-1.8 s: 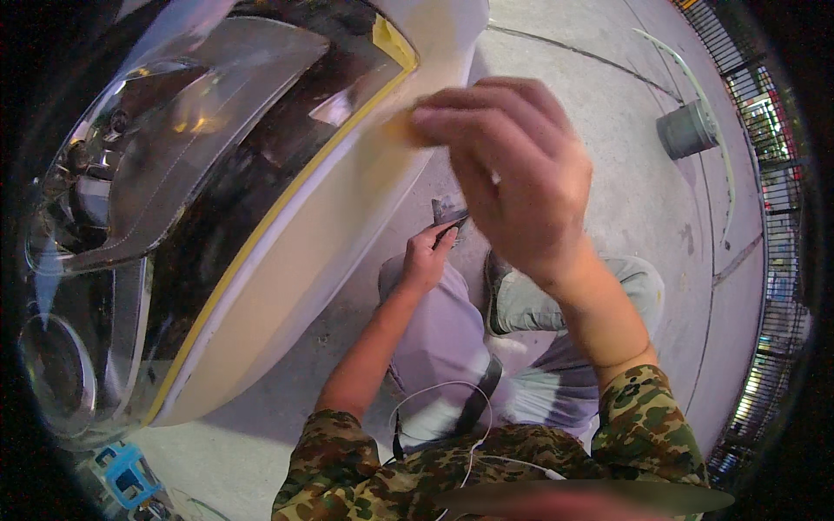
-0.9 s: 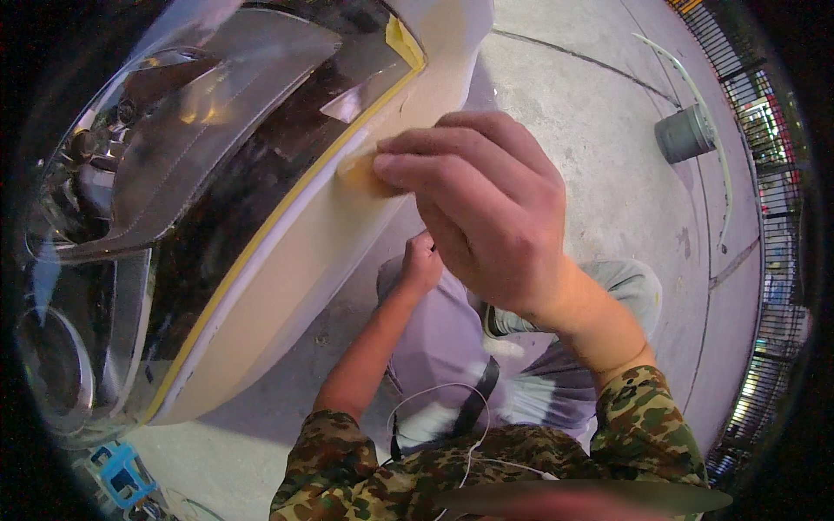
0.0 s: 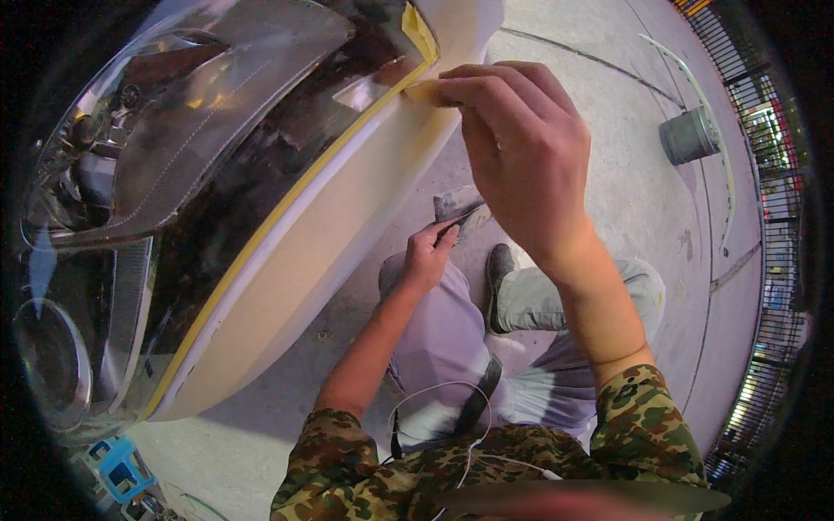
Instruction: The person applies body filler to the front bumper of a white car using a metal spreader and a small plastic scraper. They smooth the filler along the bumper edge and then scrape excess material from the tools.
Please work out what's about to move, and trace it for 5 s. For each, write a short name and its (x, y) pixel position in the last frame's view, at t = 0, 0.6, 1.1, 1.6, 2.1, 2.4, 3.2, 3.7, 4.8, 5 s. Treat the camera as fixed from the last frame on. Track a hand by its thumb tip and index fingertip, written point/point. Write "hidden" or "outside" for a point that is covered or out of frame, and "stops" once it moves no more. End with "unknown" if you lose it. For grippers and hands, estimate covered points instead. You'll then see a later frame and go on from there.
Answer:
small orange plastic scraper: (426, 92) (459, 118) (491, 86) (448, 126) (456, 84) (423, 111) (475, 68) (411, 131) (597, 198) (590, 202)
wide metal spreader: (455, 203) (449, 205) (455, 202) (449, 205) (449, 204) (450, 202) (452, 198) hidden (533, 154) (537, 151)
square metal spreader with filler: (456, 223) (454, 222) (457, 223) (452, 227) (453, 224) (454, 223) (455, 218) hidden (535, 207) (536, 207)
left hand: (455, 230)/(455, 220) (456, 228)/(454, 220) (459, 230)/(457, 222) (457, 231)/(455, 221) (458, 226)/(457, 219) (457, 228)/(458, 225) (457, 225)/(456, 217) (456, 221)/(452, 213) (505, 199)/(522, 187) (509, 199)/(525, 187)
right hand: (473, 99)/(451, 87) (490, 140)/(484, 110) (497, 104)/(501, 80) (484, 137)/(483, 119) (483, 104)/(479, 86) (471, 131)/(456, 107) (498, 91)/(498, 73) (461, 148)/(448, 129) (604, 203)/(604, 188) (593, 214)/(593, 197)

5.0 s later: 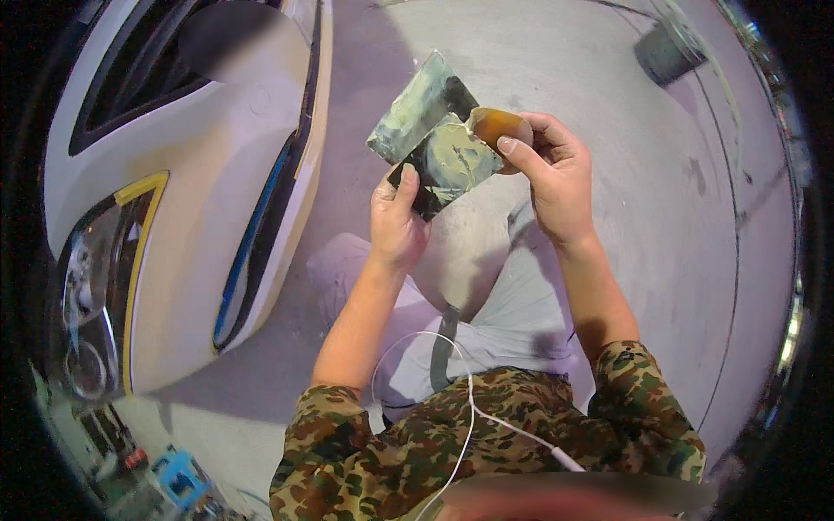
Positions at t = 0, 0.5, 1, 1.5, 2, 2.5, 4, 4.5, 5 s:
small orange plastic scraper: (498, 133) (507, 177) (428, 214) (347, 126) (327, 123) (387, 154) (410, 232) stops
wide metal spreader: (420, 104) (391, 122) (213, 281) (219, 279) (224, 288) (252, 219) (314, 136) (313, 137) (336, 162)
square metal spreader with filler: (446, 164) (417, 173) (254, 321) (260, 323) (266, 329) (292, 264) (273, 292) (269, 298) (261, 293)
left hand: (408, 169)/(426, 148) (375, 185)/(386, 162) (240, 346)/(235, 319) (242, 350)/(232, 320) (248, 358)/(238, 326) (265, 295)/(264, 262) (246, 316)/(248, 288) (247, 320)/(235, 283) (239, 319)/(238, 287)
right hand: (507, 144)/(500, 125) (515, 179)/(509, 168) (436, 207)/(427, 200) (355, 124)/(357, 114) (327, 126)/(327, 111) (397, 147)/(389, 137) (329, 138)/(328, 128) (324, 139)/(323, 132) (355, 162)/(352, 152)

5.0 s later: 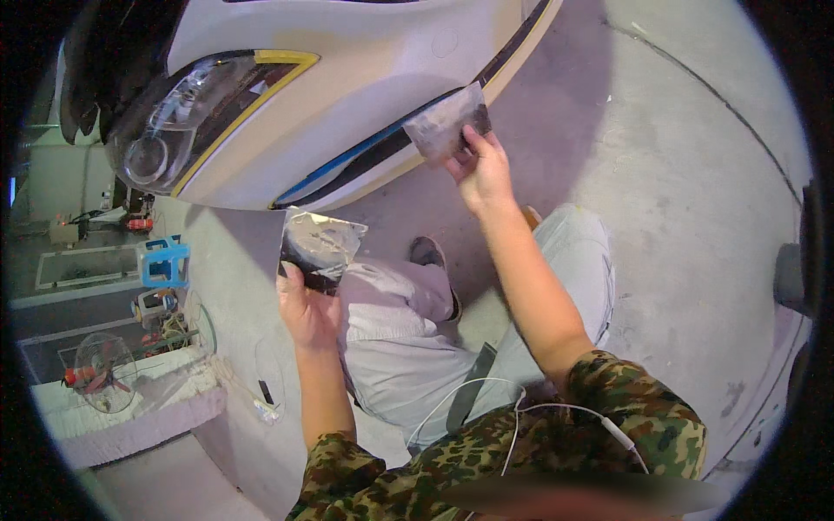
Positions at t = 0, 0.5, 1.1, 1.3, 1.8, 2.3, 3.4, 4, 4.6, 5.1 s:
wide metal spreader: (448, 122) (525, 174) (389, 209) (479, 183) (530, 217) (536, 208) (540, 203) (566, 171) (589, 161) (611, 99)
square metal spreader with filler: (319, 247) (362, 221) (385, 261) (408, 250) (450, 212) (493, 205) (517, 168) (478, 187) (484, 143) outside
left hand: (284, 268)/(297, 235) (325, 244)/(339, 211) (363, 283)/(372, 245) (376, 274)/(391, 241) (425, 248)/(423, 209) (471, 241)/(475, 208) (496, 187)/(492, 164) (440, 193)/(455, 179) (440, 131)/(456, 136) outside
right hand: (469, 126)/(470, 114) (540, 175)/(536, 170) (409, 237)/(401, 241) (491, 194)/(489, 201) (544, 229)/(542, 212) (547, 215)/(542, 188) (555, 222)/(547, 197) (587, 173)/(585, 160) (610, 153)/(607, 144) (617, 91)/(610, 92)

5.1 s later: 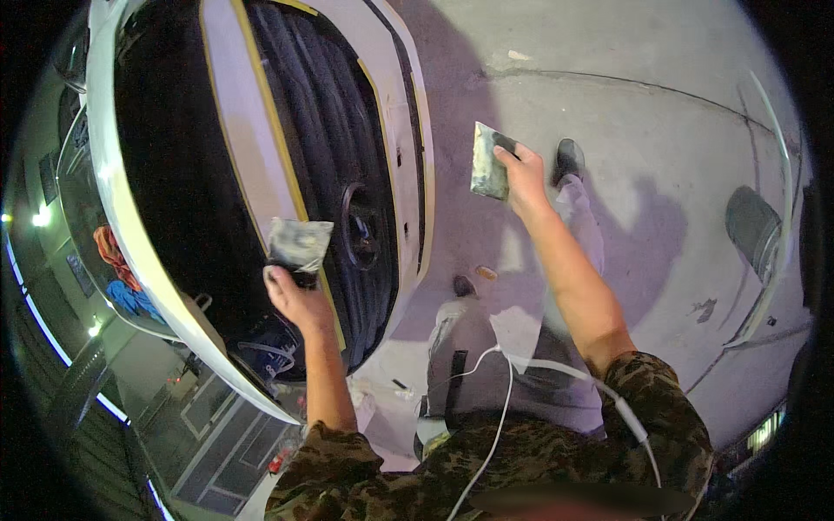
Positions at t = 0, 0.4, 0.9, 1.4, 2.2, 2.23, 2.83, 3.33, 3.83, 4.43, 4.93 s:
wide metal spreader: (491, 162) (467, 161) (462, 152) (463, 163) (456, 153) (455, 152) (460, 154) (466, 160) (453, 164) (456, 152) (457, 149)
square metal spreader with filler: (298, 249) (275, 268) (285, 266) (291, 265) (276, 277) (275, 276) (269, 283) (271, 279) (256, 290) (270, 278) (255, 292)
left hand: (270, 272)/(279, 261) (292, 283)/(247, 287) (274, 283)/(257, 249) (306, 264)/(261, 252) (297, 281)/(249, 272) (297, 280)/(248, 272) (282, 286)/(245, 274) (291, 281)/(249, 273) (248, 317)/(237, 279) (294, 285)/(250, 278) (254, 308)/(231, 287)
right hand: (494, 149)/(489, 146) (471, 152)/(468, 149) (467, 152)/(466, 141) (467, 163)/(466, 150) (462, 158)/(461, 146) (460, 157)/(459, 145) (465, 155)/(465, 144) (468, 161)/(467, 151) (456, 172)/(453, 156) (461, 159)/(458, 146) (463, 156)/(461, 142)

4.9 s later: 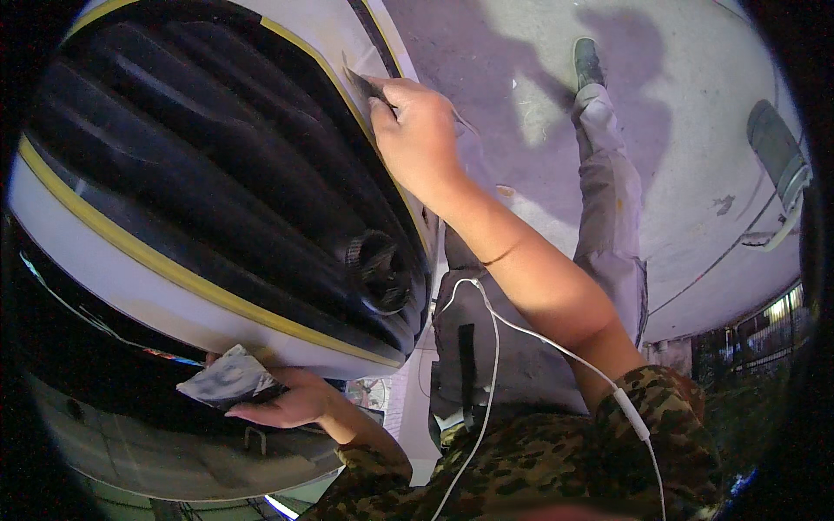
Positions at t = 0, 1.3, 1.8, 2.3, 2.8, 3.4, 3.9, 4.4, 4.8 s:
wide metal spreader: (366, 94) (376, 115) (370, 91) (379, 108) (410, 99) (407, 106) (403, 113) (407, 70) (407, 99)
square metal spreader with filler: (231, 379) (232, 380) (233, 377) (235, 378) (259, 359) (202, 376) (187, 376) (187, 370) (191, 387)
left hand: (238, 403)/(211, 385) (241, 402)/(209, 385) (245, 395)/(213, 401) (263, 369)/(219, 400) (293, 353)/(252, 392) (222, 364)/(183, 395) (200, 351)/(154, 371) (182, 374)/(159, 352) (185, 410)/(166, 368)
right hand: (379, 102)/(369, 79) (388, 124)/(377, 101) (383, 100)/(375, 79) (392, 107)/(385, 90) (404, 56)/(401, 65) (405, 69)/(406, 81) (397, 71)/(405, 80) (403, 29)/(406, 40) (408, 59)/(414, 67)

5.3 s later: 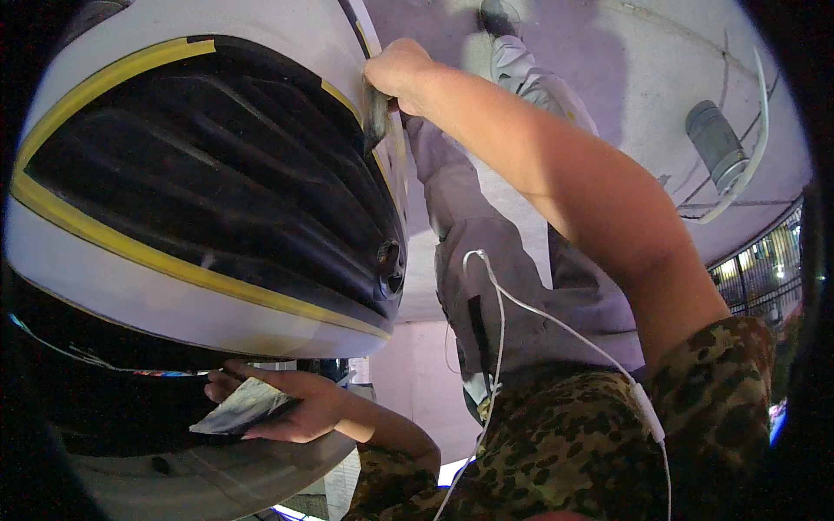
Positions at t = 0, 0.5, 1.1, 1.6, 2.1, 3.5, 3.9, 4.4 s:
wide metal spreader: (375, 113) (387, 124) (374, 115) (359, 84) (385, 123) (388, 116) (373, 109) (362, 103)
left hand: (250, 420)/(204, 394) (245, 437)/(211, 406) (249, 425)/(208, 402) (251, 390)/(208, 424) (245, 429)/(205, 406) (235, 401)/(199, 412) (232, 437)/(195, 401) (241, 426)/(201, 405)
right hand: (367, 74)/(370, 73) (385, 85)/(387, 84) (366, 81)/(366, 83) (349, 34)/(351, 33) (378, 82)/(378, 84) (380, 75)/(382, 73) (364, 73)/(366, 74) (357, 59)/(357, 56)

